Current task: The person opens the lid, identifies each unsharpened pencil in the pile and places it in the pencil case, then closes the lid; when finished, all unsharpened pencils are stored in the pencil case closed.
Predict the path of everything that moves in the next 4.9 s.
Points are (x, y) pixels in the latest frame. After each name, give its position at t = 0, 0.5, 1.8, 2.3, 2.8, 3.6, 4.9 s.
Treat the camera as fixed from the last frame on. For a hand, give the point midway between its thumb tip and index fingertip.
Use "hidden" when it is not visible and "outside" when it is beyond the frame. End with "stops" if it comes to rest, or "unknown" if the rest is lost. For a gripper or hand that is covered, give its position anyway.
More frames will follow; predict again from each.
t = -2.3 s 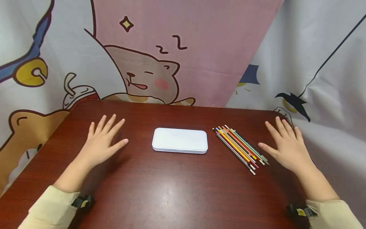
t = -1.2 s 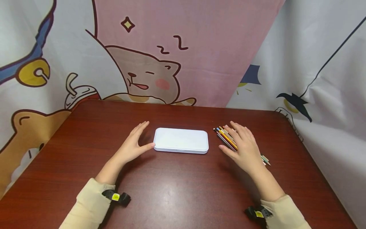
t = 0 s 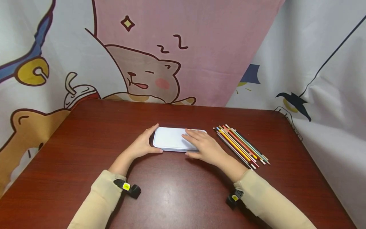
right hand: (188, 146) (182, 147) (181, 145) (181, 146) (182, 145) (191, 145) (197, 128)

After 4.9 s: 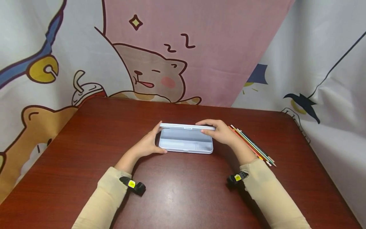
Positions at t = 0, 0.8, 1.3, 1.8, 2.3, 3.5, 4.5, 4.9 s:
white hinged pencil case: (186, 138) (186, 132) stops
right hand: (203, 128) (204, 113) (203, 111) (207, 110) (222, 109) (252, 151) (260, 170) (260, 172)

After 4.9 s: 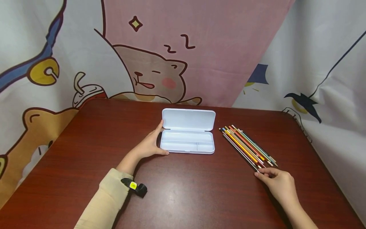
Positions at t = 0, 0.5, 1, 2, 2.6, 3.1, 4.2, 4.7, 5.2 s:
black and white striped pencil: (241, 154) (240, 155) (236, 152) (207, 139) (193, 134) (188, 133) stops
right hand: (262, 172) (264, 171) (262, 168) (234, 146) (218, 136) (211, 135) (210, 135) (219, 138) (238, 146)

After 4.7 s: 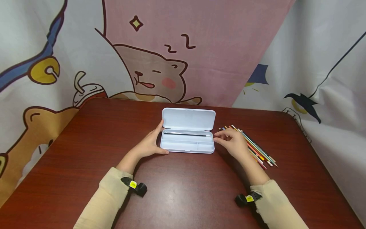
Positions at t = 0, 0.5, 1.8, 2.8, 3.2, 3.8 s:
yellow pencil with blue end: (232, 138) (232, 138) (232, 138) (232, 138) (241, 146) (242, 145)
right hand: (219, 138) (237, 145) (267, 167) (262, 164) (260, 163) (263, 161)

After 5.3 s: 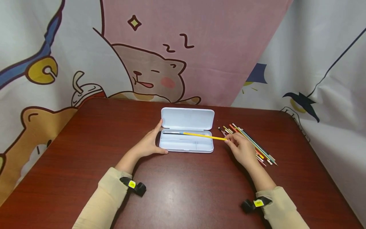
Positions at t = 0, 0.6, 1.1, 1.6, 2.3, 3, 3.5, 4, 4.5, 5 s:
yellow pencil with blue end: (204, 136) (192, 135) (188, 135) stops
right hand: (230, 140) (217, 137) (212, 137) (210, 137) (222, 141) (249, 152) (265, 160) (268, 163) stops

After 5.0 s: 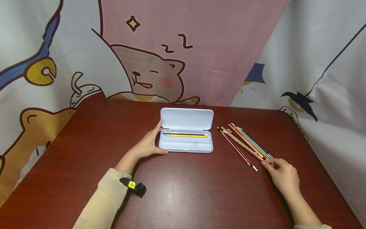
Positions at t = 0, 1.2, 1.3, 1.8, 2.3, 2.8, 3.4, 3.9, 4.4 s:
pink pencil with white eraser: (245, 148) (214, 139) (210, 138) (197, 135) (189, 134) (187, 136) stops
right hand: (269, 163) (241, 149) (237, 147) (223, 140) (216, 136) (212, 137) (210, 137) (218, 139) (239, 145)

